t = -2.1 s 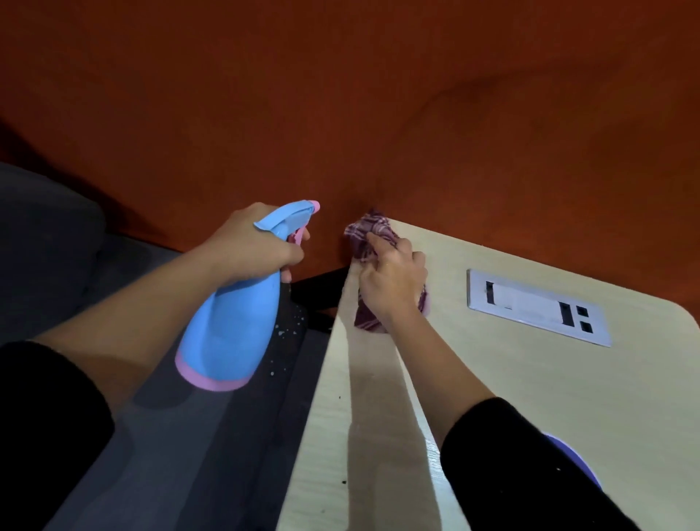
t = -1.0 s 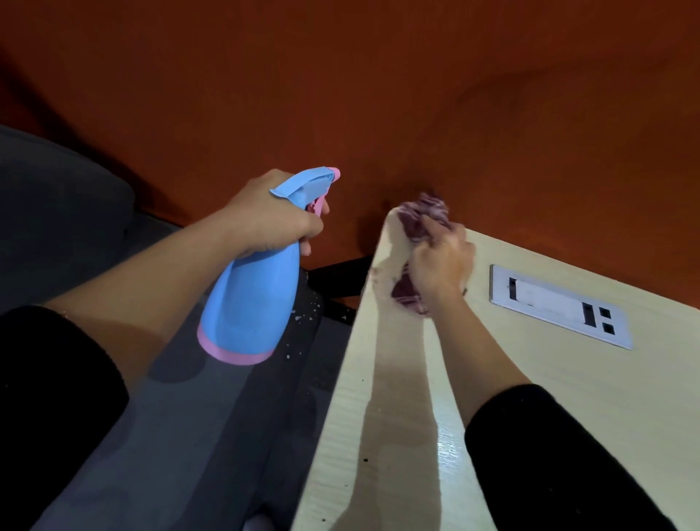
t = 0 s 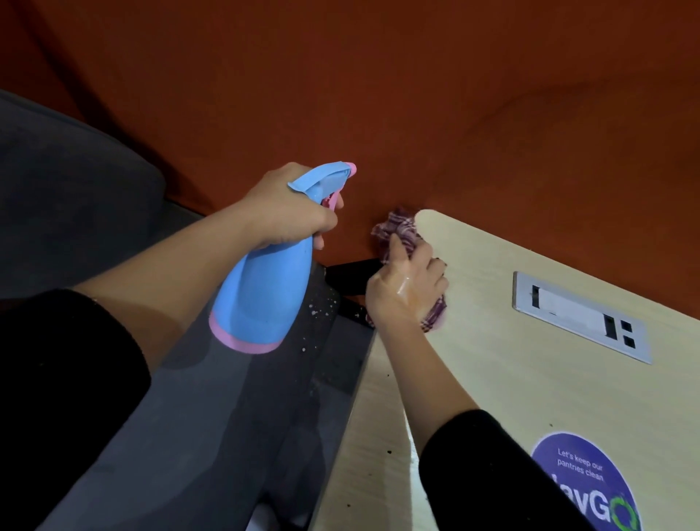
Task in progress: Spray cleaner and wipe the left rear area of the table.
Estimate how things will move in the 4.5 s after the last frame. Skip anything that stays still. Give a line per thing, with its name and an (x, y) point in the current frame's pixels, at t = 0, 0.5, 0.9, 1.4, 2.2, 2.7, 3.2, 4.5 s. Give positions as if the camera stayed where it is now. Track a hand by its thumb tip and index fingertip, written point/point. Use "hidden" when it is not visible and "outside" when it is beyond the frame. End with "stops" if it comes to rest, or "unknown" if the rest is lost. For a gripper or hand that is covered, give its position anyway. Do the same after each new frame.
blue spray bottle with pink trim: (273, 269) (279, 273) (281, 274) (299, 275) (295, 282) (307, 278) (313, 274) (292, 280)
maroon plaid cloth: (405, 254) (461, 247) (406, 240) (407, 254) (418, 241) (467, 243) (418, 218) (421, 246)
left hand: (327, 222)/(341, 213) (332, 230)/(349, 224) (336, 228)/(353, 219) (351, 229)/(366, 222) (351, 236)/(364, 232) (360, 233)/(379, 227) (366, 232)/(384, 227) (342, 230)/(360, 221)
right hand: (388, 269)/(398, 235) (449, 251)/(462, 233) (414, 231)/(399, 207) (387, 270)/(370, 277) (397, 250)/(381, 245) (467, 241)/(470, 217) (415, 204)/(405, 194) (371, 242)/(372, 228)

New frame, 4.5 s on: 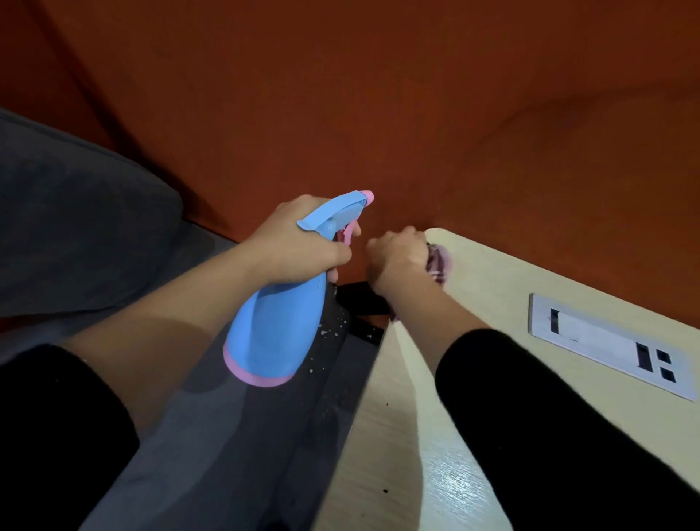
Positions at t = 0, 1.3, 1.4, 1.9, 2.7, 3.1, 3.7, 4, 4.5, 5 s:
blue spray bottle with pink trim: (285, 301) (290, 292) (286, 292) (299, 303) (307, 306) (306, 308) (289, 302) (309, 312) (296, 308) (286, 308)
maroon plaid cloth: (429, 266) (356, 314) (377, 256) (458, 260) (497, 301) (447, 274) (464, 286) (451, 270) (518, 292) (382, 246)
left hand: (337, 250)/(356, 241) (340, 243)/(358, 237) (337, 242)/(357, 234) (352, 255)/(372, 248) (360, 258)/(380, 251) (360, 261)/(379, 253) (343, 253)/(362, 245) (365, 264)/(385, 256) (351, 260)/(372, 250) (338, 260)/(352, 249)
right hand: (376, 261)/(378, 247) (340, 261)/(335, 257) (377, 216)/(368, 208) (440, 265)/(469, 237) (499, 289)/(515, 269) (440, 283)/(451, 249) (482, 266)/(480, 258) (439, 278)/(466, 264) (516, 318)/(531, 273) (379, 275)/(392, 234)

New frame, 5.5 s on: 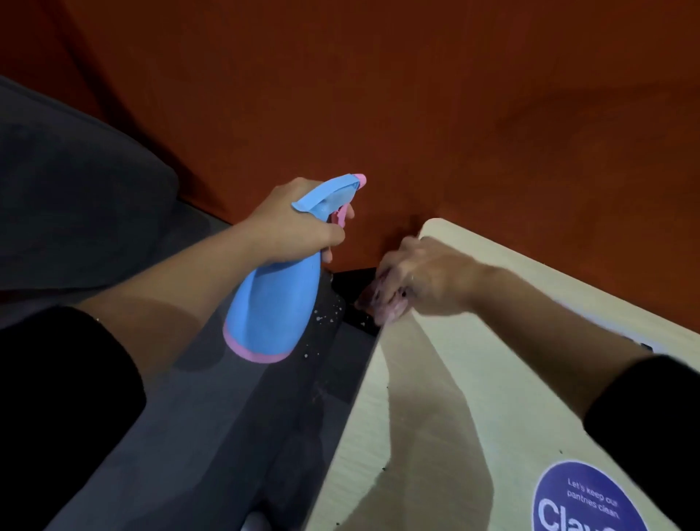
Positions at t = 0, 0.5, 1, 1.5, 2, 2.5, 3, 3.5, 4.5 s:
blue spray bottle with pink trim: (281, 281) (291, 283) (286, 286) (271, 286) (269, 285) (286, 291) (279, 292) (264, 293) (260, 294)
maroon plaid cloth: (385, 299) (405, 229) (378, 261) (361, 273) (421, 255) (487, 235) (387, 217) (358, 307) (343, 253)
left hand: (333, 233)/(353, 225) (340, 238)/(357, 232) (337, 238)/(355, 230) (323, 239)/(338, 231) (321, 238)/(340, 231) (339, 248)/(359, 240) (331, 249)/(350, 240) (314, 250)/(332, 242) (305, 250)/(322, 242)
right hand: (391, 301)/(372, 306) (421, 233)/(413, 217) (383, 254)/(386, 232) (360, 262)/(368, 242) (378, 255)/(381, 237) (486, 254)/(500, 234) (399, 215)/(393, 204) (354, 289)/(355, 275) (346, 264)/(355, 242)

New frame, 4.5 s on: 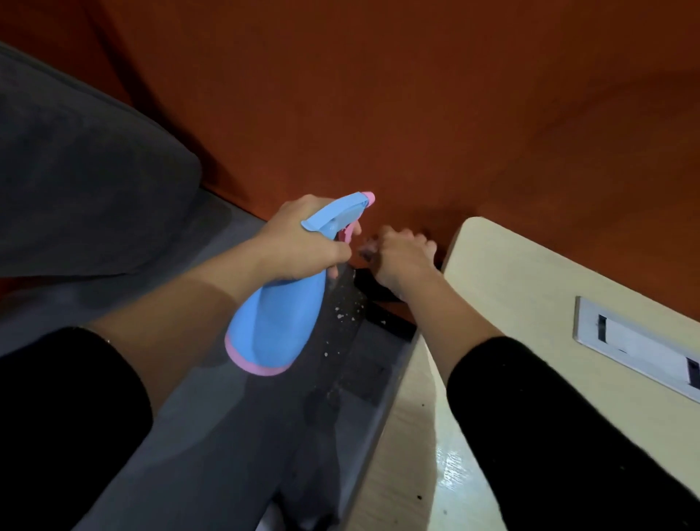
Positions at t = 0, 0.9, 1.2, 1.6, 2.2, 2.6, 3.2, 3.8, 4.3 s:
blue spray bottle with pink trim: (287, 298) (328, 301) (325, 298) (342, 304) (363, 308) (359, 301) (369, 311) (331, 306) (314, 312)
maroon plaid cloth: (371, 252) (455, 244) (408, 230) (519, 288) (605, 283) (454, 215) (472, 241) (576, 263) (467, 215)
left hand: (337, 252)/(356, 243) (386, 255)/(410, 245) (386, 251)/(411, 239) (401, 259)/(426, 249) (425, 265)/(454, 255) (419, 257)/(449, 246) (429, 266)/(456, 259) (390, 260)/(418, 251) (369, 266)/(393, 255)
right hand: (374, 264)/(383, 240) (445, 282)/(470, 238) (407, 254)/(420, 212) (502, 324)/(535, 284) (590, 312)/(625, 278) (457, 245)/(467, 205) (444, 275)/(480, 231) (579, 274)/(595, 272) (458, 235)/(448, 219)

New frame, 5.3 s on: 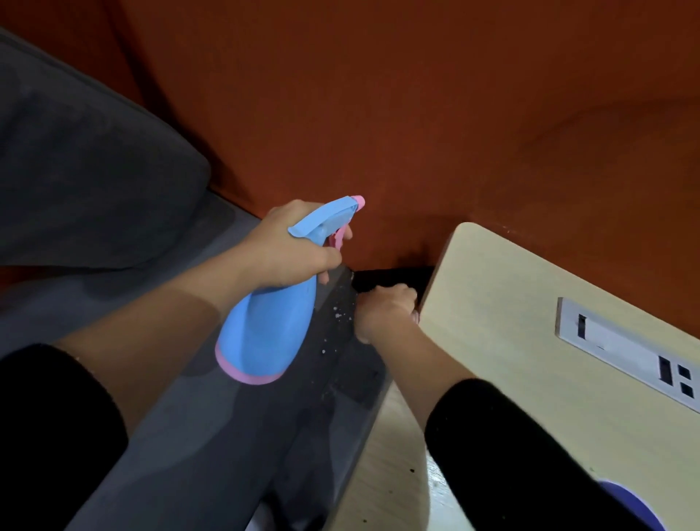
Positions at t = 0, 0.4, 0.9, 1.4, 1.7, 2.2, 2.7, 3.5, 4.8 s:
blue spray bottle with pink trim: (277, 303) (288, 308) (289, 303) (289, 293) (276, 291) (293, 282) (296, 289) (337, 286) outside
maroon plaid cloth: (416, 316) (443, 293) (440, 293) (397, 279) (371, 271) (413, 290) (412, 296) (396, 303) outside
left hand: (329, 255)/(350, 245) (341, 259)/(359, 249) (338, 258)/(352, 249) (340, 246)/(358, 233) (329, 244)/(349, 232) (341, 238)/(361, 226) (346, 248)/(362, 240) (395, 245)/(419, 235) outside
right hand: (366, 325)/(370, 305) (389, 288)/(391, 269) (386, 284)/(387, 273) (367, 313)/(372, 293) (371, 271)/(366, 257) (414, 279)/(396, 278) (410, 284)/(403, 288) (403, 302)/(391, 297) outside/(658, 511)

